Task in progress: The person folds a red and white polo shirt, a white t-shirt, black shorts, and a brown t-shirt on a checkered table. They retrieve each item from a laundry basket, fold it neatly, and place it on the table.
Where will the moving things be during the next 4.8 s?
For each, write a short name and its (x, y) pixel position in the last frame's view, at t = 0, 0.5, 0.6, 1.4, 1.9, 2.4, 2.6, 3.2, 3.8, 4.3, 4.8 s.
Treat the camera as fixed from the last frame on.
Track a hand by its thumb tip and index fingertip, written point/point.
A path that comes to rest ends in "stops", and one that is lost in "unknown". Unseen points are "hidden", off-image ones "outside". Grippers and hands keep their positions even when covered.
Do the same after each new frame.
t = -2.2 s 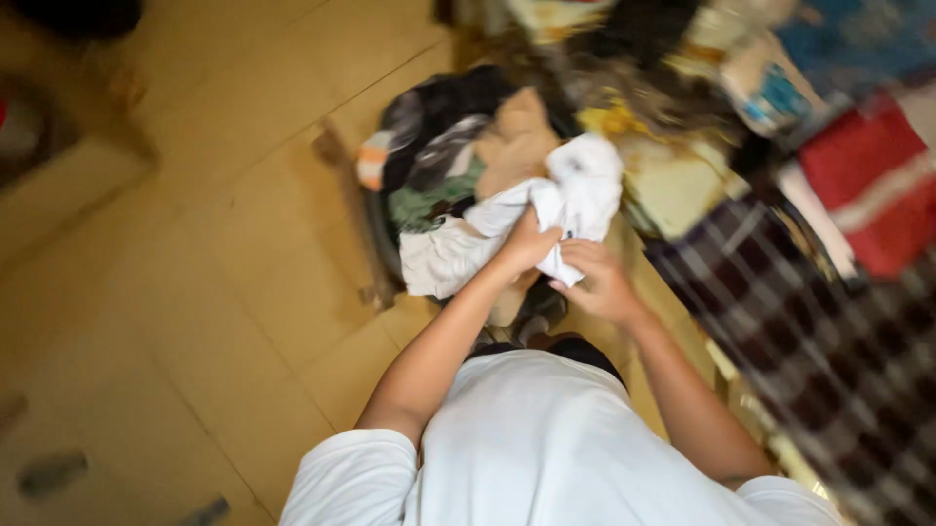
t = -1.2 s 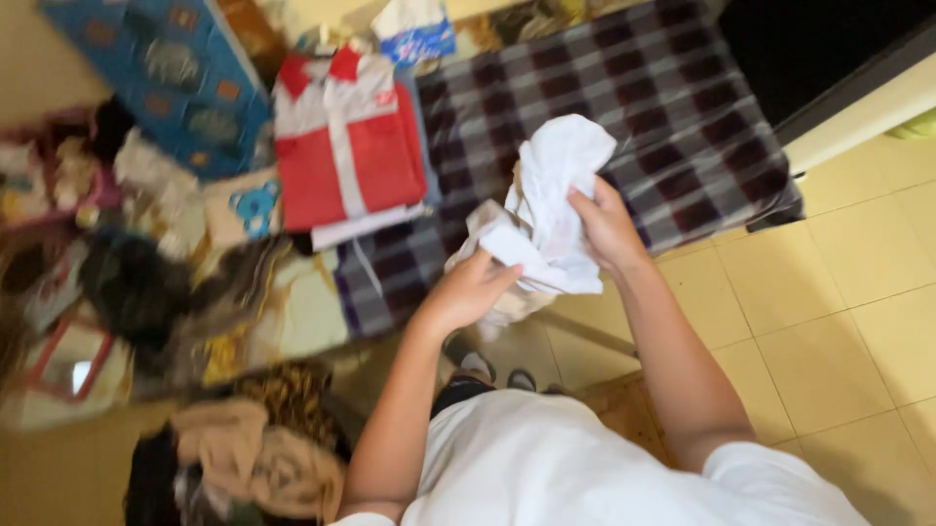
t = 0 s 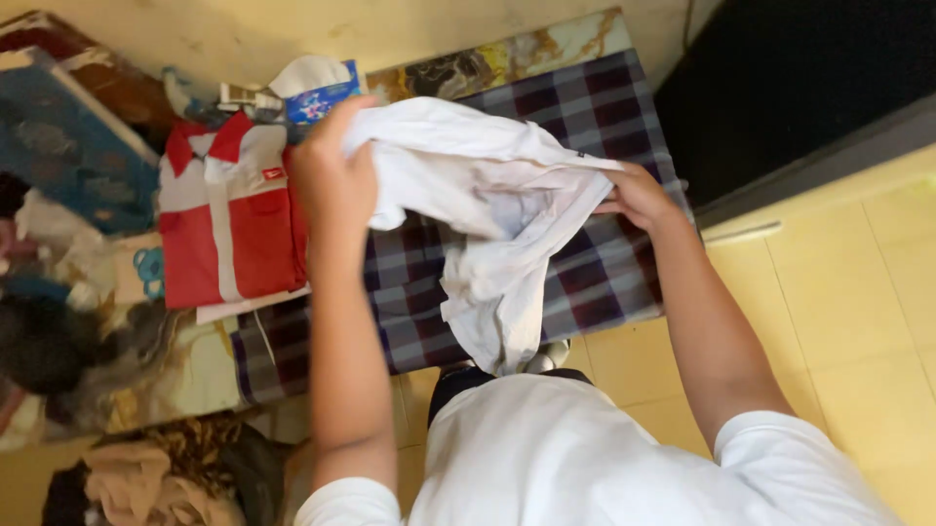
white t-shirt: (490, 205) (476, 199) (467, 211) (470, 221) (468, 223) (471, 228) (510, 211) (487, 155) (508, 154) (498, 227) (514, 224)
left hand: (362, 145)/(370, 102) (270, 138)/(258, 132) (316, 169)/(284, 140) (467, 277)/(452, 258) (484, 298)/(465, 272) (515, 251)/(521, 223) (443, 265)/(453, 239) (360, 129)/(366, 126) (361, 230)/(371, 213) (390, 324)/(399, 319) (374, 318)/(378, 318)
right hand: (603, 168)/(587, 166) (573, 110)/(588, 91) (581, 126)/(586, 125) (500, 268)/(488, 260) (573, 256)/(564, 229) (580, 240)/(575, 228) (635, 198)/(644, 194) (628, 85)/(629, 72) (666, 237)/(658, 221) (637, 331)/(620, 324) (648, 247)/(640, 233)

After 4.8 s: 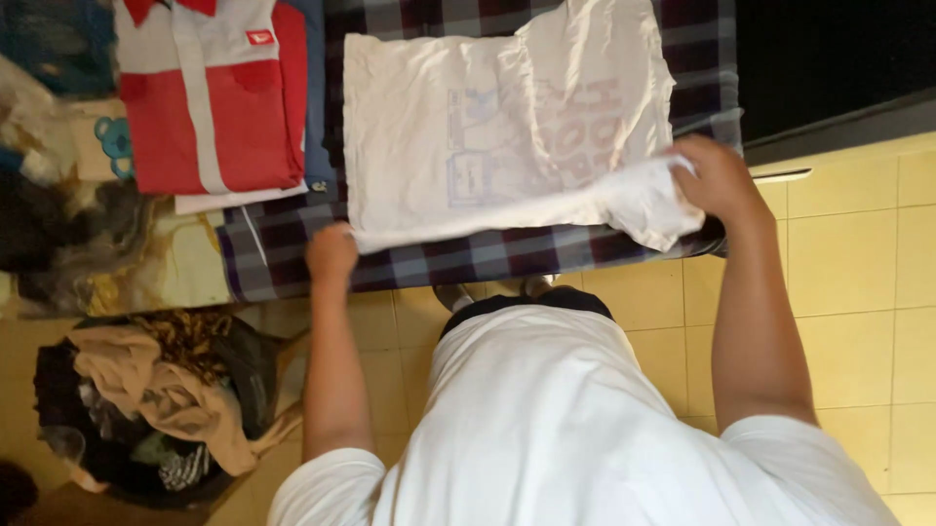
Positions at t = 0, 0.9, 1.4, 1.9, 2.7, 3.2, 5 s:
white t-shirt: (512, 131) (522, 128) (527, 104) (531, 65) (654, 224) (618, 277) outside
left hand: (347, 235)/(352, 234) (410, 216)/(379, 196) (428, 180)/(429, 143) (452, 116)/(451, 102) (655, 137)/(648, 140) (590, 193)/(589, 193) outside
right hand: (675, 173)/(668, 154) (676, 167)/(692, 151) (638, 139)/(621, 117) (647, 133)/(648, 123) (776, 277)/(768, 284) (686, 331)/(684, 330) outside

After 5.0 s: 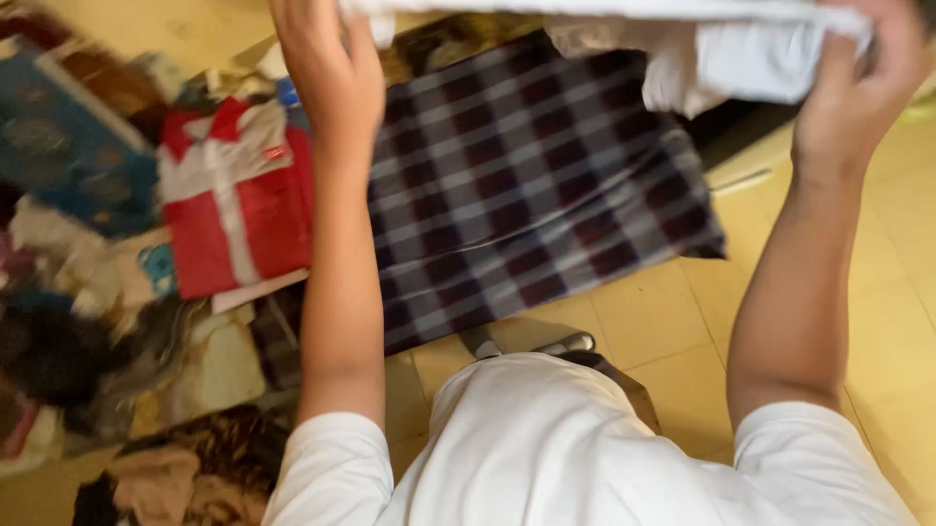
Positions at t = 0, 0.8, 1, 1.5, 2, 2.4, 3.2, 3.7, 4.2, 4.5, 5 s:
white t-shirt: (658, 37) (477, 169) (473, 157) (492, 133) (489, 193) (505, 177) (532, 202) (532, 195) (531, 189) (529, 188) (537, 198)
left hand: (354, 57)/(330, 25) (377, 271)/(377, 262) (342, 194)/(331, 181) (367, 236)/(361, 221) (396, 296)/(391, 288) (398, 230)/(394, 227) (576, 206)/(567, 203) (510, 207)/(495, 185) (542, 195)/(536, 171) (625, 182)/(629, 152) (548, 232)/(533, 209)
right hand: (831, 63)/(829, 42) (622, 174)/(610, 168) (595, 95)/(596, 66) (622, 177)/(625, 170) (619, 239)/(617, 227) (608, 172)/(603, 166) (638, 205)/(634, 200) (642, 155)/(644, 145) (657, 191)/(661, 186) (664, 206)/(659, 206) (664, 199)/(670, 195)

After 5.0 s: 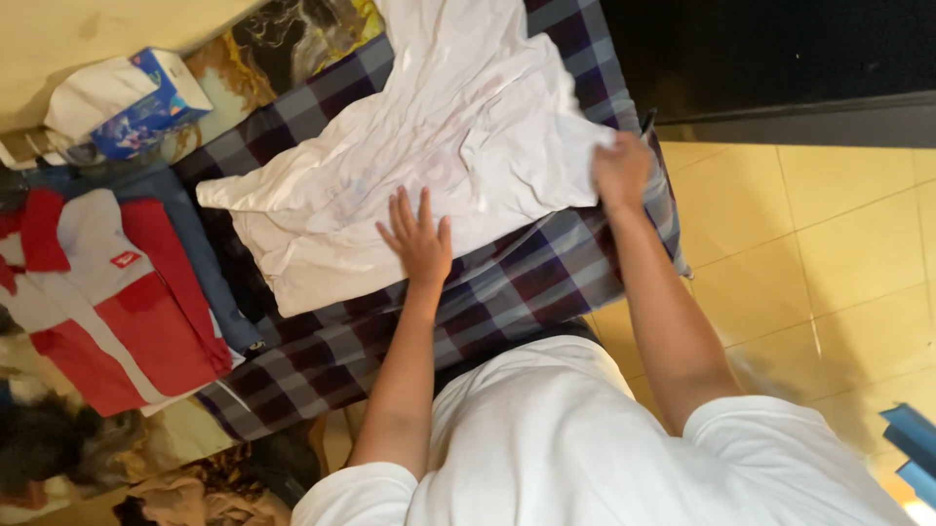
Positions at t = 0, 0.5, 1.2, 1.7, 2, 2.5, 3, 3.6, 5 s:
white t-shirt: (431, 168) (385, 189) (285, 144) (324, 139) (272, 125) (214, 107) (241, 158) (313, 186) (324, 210)
left hand: (449, 217)/(425, 188) (309, 269)/(277, 261) (248, 164)/(234, 153) (217, 169)/(219, 161) (209, 160)/(203, 147) (168, 123)/(157, 125) (174, 221)/(173, 219) (419, 212)/(407, 168) (249, 221)/(212, 207)
right hand: (599, 150)/(608, 144) (573, 199)/(572, 165) (382, 64)/(376, 61) unknown

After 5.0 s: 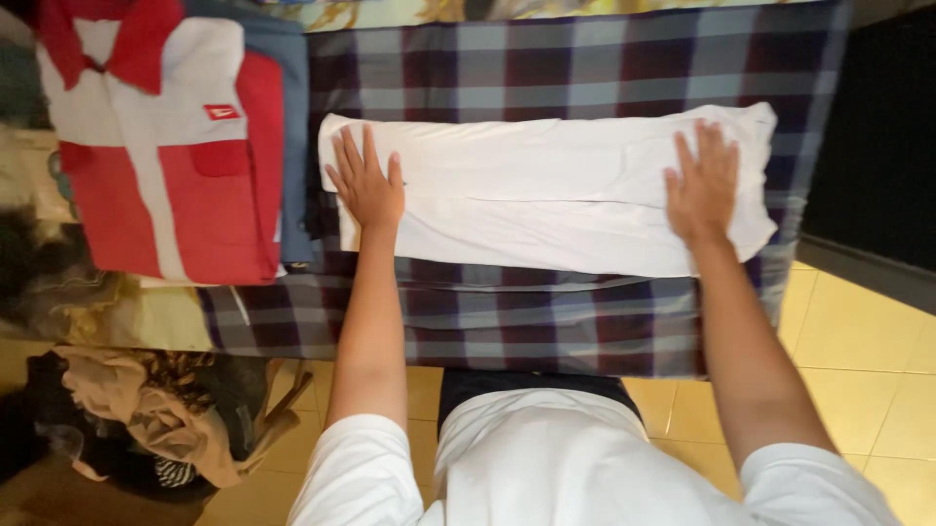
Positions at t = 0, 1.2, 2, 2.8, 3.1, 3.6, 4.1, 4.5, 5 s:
white t-shirt: (544, 193) (656, 190) (653, 176) (388, 93) stops
black shorts: hidden hidden hidden hidden hidden hidden (173, 440) (203, 437) (182, 464)
left hand: (397, 156)/(369, 126) (617, 192)/(605, 153) (596, 184)/(577, 157) (359, 281)/(376, 256) (361, 317)/(362, 293) (346, 319)/(340, 306) (280, 435)/(271, 427) (250, 471)/(236, 462) (235, 483)/(198, 482)
right hand: (668, 169)/(679, 132) (725, 254)/(744, 229) (687, 194)/(702, 160) (412, 170)/(381, 160) (416, 271)/(398, 273) (376, 281)/(373, 287) (300, 398)/(306, 399) (243, 433)/(234, 430) (212, 447)/(193, 448)

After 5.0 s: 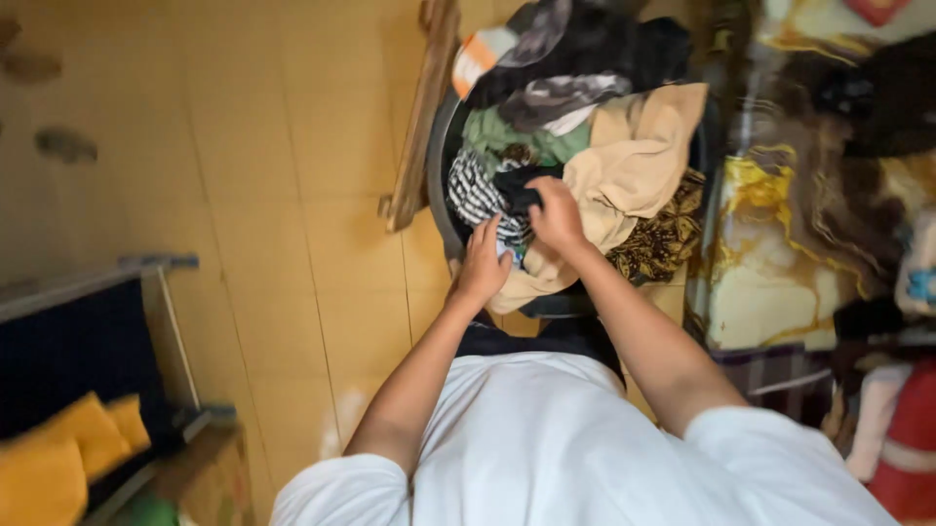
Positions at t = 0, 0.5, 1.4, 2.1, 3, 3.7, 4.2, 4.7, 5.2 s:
black shorts: (524, 187) (638, 211) outside outside outside outside outside outside outside
left hand: (511, 249)/(499, 210) (559, 226)/(567, 177) outside outside outside outside outside outside outside
right hand: (539, 205)/(535, 187) (694, 254)/(701, 218) outside outside outside outside outside outside outside

